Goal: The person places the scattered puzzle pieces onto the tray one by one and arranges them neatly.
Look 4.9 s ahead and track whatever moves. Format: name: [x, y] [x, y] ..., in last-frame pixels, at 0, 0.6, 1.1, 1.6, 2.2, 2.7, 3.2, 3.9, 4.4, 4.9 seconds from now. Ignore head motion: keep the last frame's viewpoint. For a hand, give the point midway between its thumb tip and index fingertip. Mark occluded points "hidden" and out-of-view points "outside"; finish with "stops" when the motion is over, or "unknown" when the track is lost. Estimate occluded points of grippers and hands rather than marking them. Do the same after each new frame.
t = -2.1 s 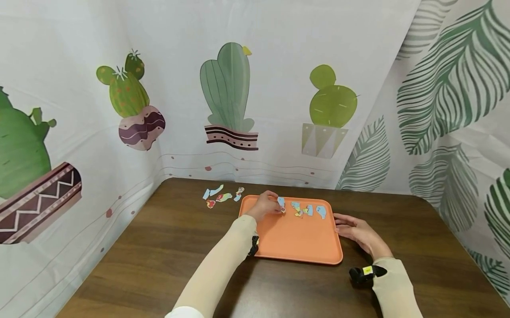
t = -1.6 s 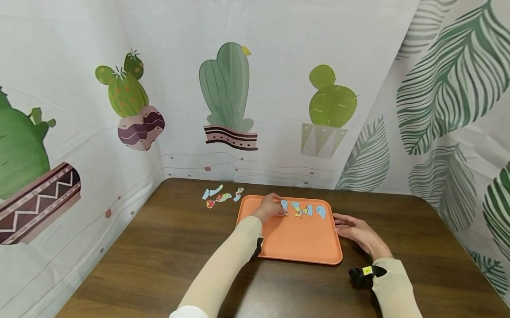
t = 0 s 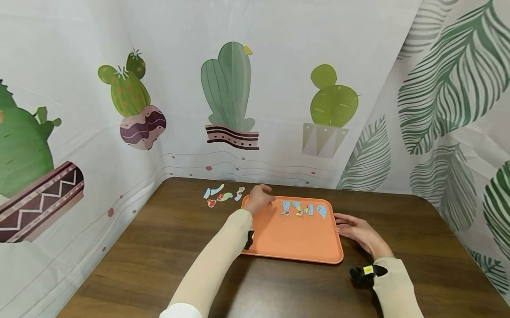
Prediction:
red puzzle piece: [212, 203] [212, 203] [212, 203] [212, 202] [213, 201] [217, 200] [232, 195] [264, 194] [275, 203] [278, 208]
left hand: [275, 194] [238, 189] [213, 197] [210, 203] [211, 204] [215, 200] [230, 195] [263, 194] [274, 202] [277, 207]

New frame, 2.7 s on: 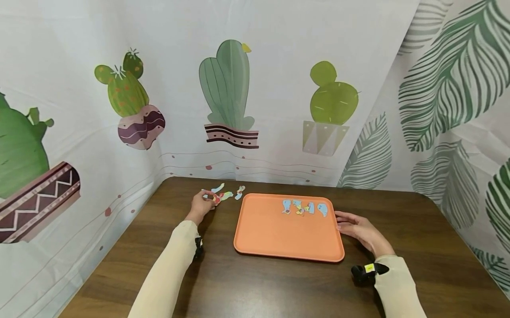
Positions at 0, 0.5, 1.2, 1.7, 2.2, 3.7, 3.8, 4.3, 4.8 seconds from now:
red puzzle piece: [217, 200] [231, 194] [264, 193] [275, 202] [278, 207] stops
left hand: [215, 200] [230, 194] [263, 193] [275, 201] [277, 206] [258, 191] [253, 190] [228, 188] [224, 193]

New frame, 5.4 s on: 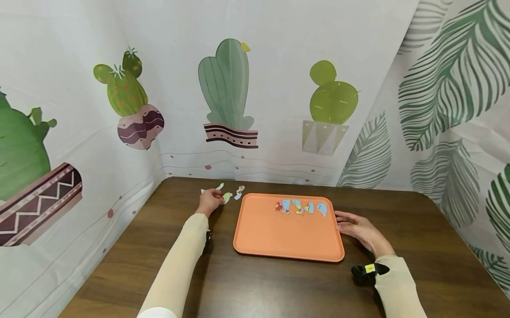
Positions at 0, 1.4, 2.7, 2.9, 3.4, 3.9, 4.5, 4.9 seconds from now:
green and red puzzle piece: [226, 198] [227, 198] [267, 204] stops
left hand: [224, 198] [228, 194] [266, 203] [268, 204] [267, 204] [258, 193] [234, 188] [238, 191]

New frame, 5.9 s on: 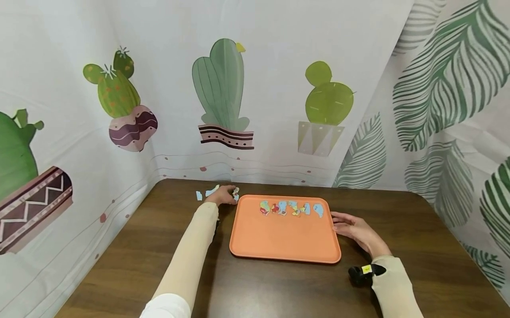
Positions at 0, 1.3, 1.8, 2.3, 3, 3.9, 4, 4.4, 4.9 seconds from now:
blue and white patterned puzzle piece: [236, 193] [241, 193] [253, 207] stops
left hand: [237, 195] [242, 194] [255, 207] [257, 209] [253, 205] [198, 194] stops

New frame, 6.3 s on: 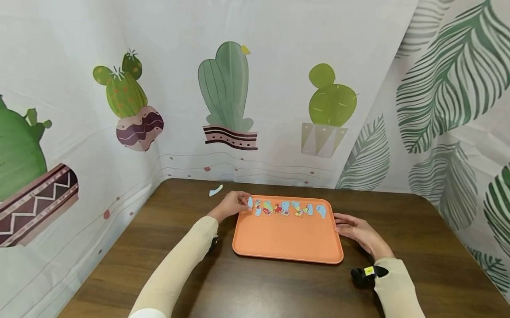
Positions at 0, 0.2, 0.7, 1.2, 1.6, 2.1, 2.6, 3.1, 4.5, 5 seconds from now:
long curved light blue puzzle piece: [216, 191] [216, 191] [216, 191] [216, 191] [216, 191] [217, 190] [216, 191] [215, 192] [266, 199] [293, 208]
left hand: [252, 203] [253, 205] [252, 205] [235, 192] [213, 186] [213, 189] [215, 194] [214, 194] [264, 195] [293, 204]

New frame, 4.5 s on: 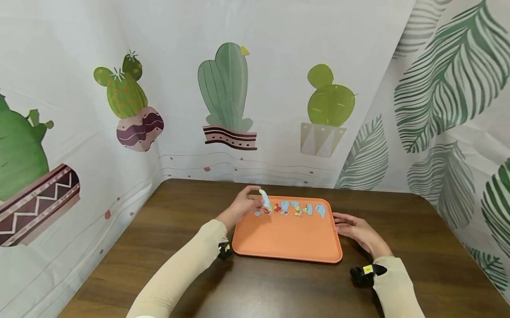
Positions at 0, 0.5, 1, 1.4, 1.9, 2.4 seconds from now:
long curved light blue puzzle piece: [265, 199] [293, 207] [314, 217] [318, 223] [321, 227] [320, 227]
left hand: [264, 194] [292, 204] [313, 215] [318, 221] stops

